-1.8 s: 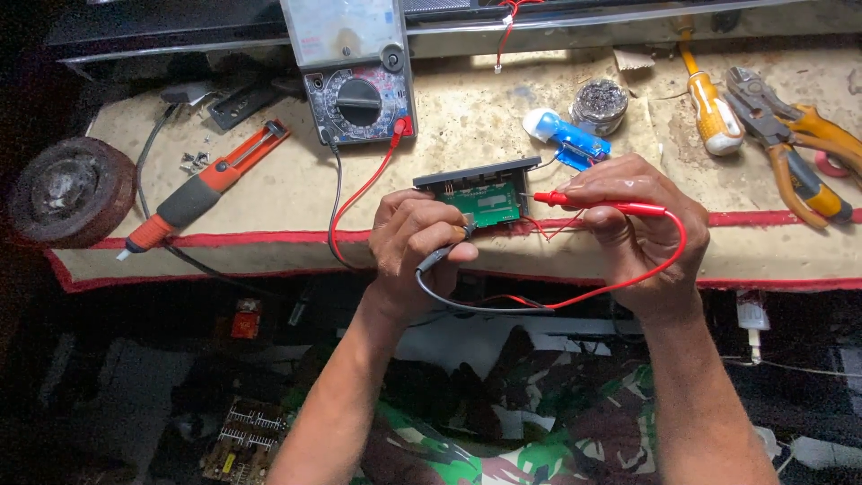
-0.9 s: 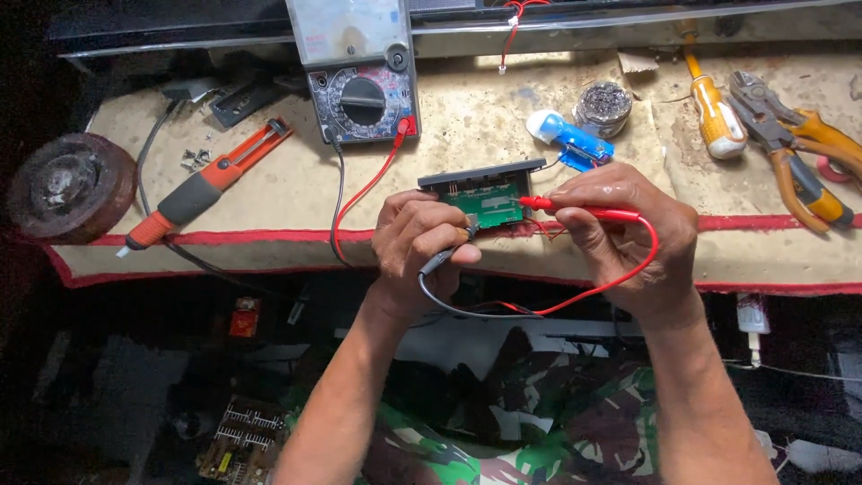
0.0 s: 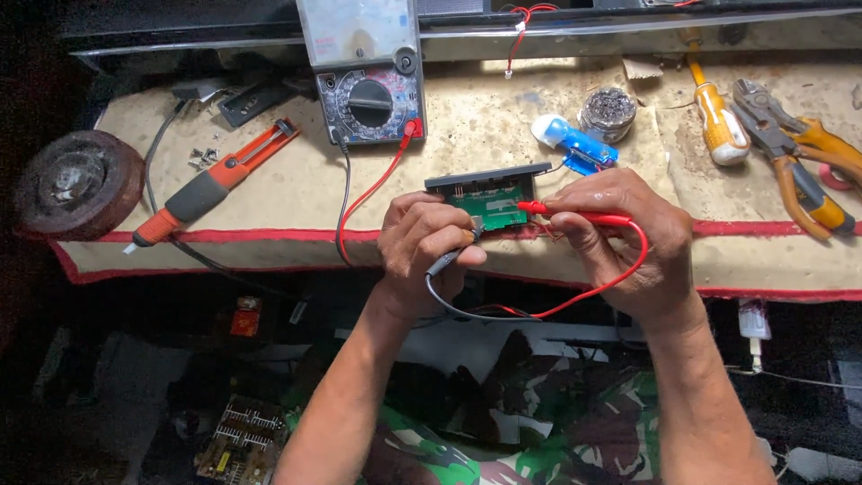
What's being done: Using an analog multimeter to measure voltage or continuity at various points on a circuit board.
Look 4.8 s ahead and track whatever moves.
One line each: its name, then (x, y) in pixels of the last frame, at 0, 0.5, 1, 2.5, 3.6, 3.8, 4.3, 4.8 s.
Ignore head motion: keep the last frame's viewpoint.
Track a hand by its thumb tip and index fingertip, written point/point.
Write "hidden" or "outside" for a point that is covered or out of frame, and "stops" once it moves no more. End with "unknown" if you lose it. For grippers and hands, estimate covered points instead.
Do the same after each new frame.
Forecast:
black multimeter probe: (453, 252) (451, 253) (440, 251) (434, 240) stops
left hand: (479, 255)/(466, 240) (478, 254)/(465, 238) (466, 248)/(457, 236) (459, 237)/(456, 227) stops
right hand: (557, 217)/(555, 207) (556, 216)/(557, 206) (559, 215)/(555, 208) (566, 216)/(569, 219) (570, 212)/(572, 217) (574, 210)/(571, 220) (575, 215)/(574, 218) (572, 217)/(571, 222)

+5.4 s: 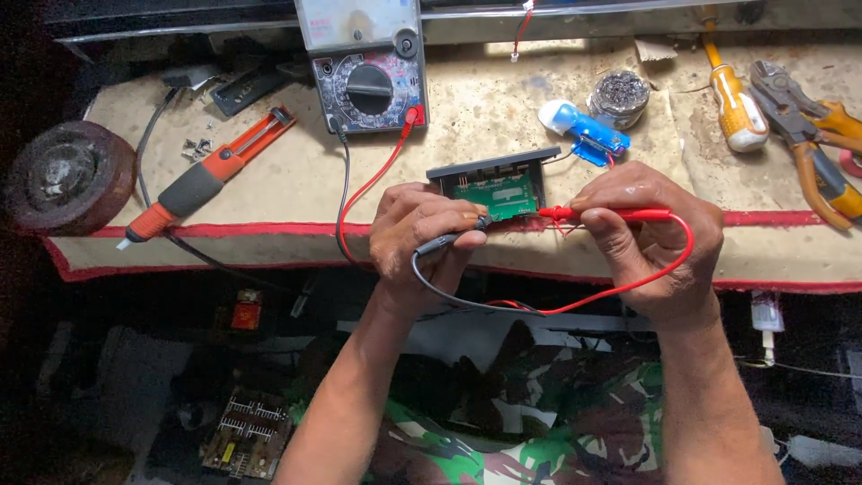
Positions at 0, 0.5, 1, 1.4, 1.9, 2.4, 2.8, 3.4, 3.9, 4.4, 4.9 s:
red multimeter probe: (603, 214) (604, 218) (602, 219) (584, 225) (585, 220) (585, 224) (604, 220) (607, 218) (613, 211) (610, 212) (606, 215)
left hand: (478, 232)/(473, 223) (478, 232)/(473, 223) (481, 234)/(476, 222) (472, 232)/(469, 218) (460, 229)/(457, 215) (466, 230)/(465, 220) (465, 232)/(467, 221) (477, 230)/(478, 222) stops
right hand: (587, 208)/(585, 211) (588, 211)/(587, 213) (586, 216)/(581, 217) (562, 225)/(561, 219) (566, 225)/(569, 214) (564, 223)/(564, 221) (589, 216)/(587, 217) (590, 215)/(592, 215) (600, 204)/(601, 207) (592, 200)/(595, 208) (585, 208)/(589, 212)

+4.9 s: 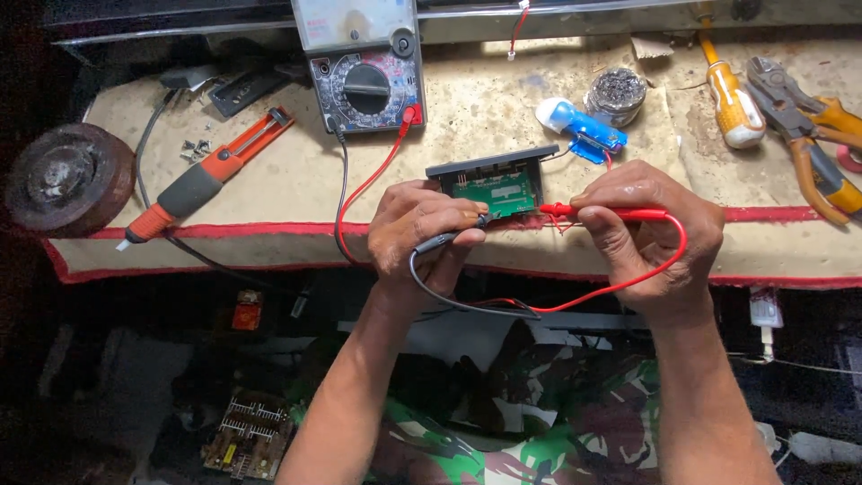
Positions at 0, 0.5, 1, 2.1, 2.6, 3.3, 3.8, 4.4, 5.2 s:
black multimeter probe: (448, 236) (449, 236) (449, 237) (451, 236) (449, 237) (445, 234) (437, 231) (423, 235) (422, 234)
left hand: (479, 231)/(476, 222) (481, 233)/(476, 224) (480, 231)/(475, 221) (481, 234)/(476, 224) (481, 234)/(476, 223) (477, 231)/(475, 216) (464, 228)/(467, 217) (447, 225)/(452, 223) (448, 225)/(450, 222)
right hand: (582, 205)/(587, 209) (579, 203)/(582, 203) (575, 208)/(577, 199) (570, 207)/(572, 201) (586, 199)/(586, 204) (587, 204)/(592, 208) (575, 207)/(577, 202) (582, 202)/(581, 195) (568, 206)/(571, 197)

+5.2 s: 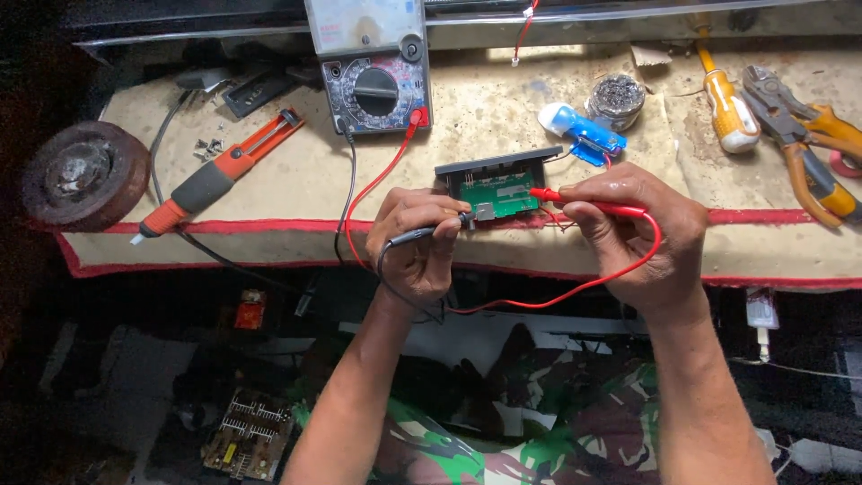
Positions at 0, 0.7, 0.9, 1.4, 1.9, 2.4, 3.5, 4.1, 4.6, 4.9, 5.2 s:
black multimeter probe: (427, 230) (451, 235) (465, 238) (477, 237) stops
left hand: (453, 221)/(454, 219) (483, 229)/(481, 218) (499, 235)/(496, 216) (507, 238)/(503, 219) stops

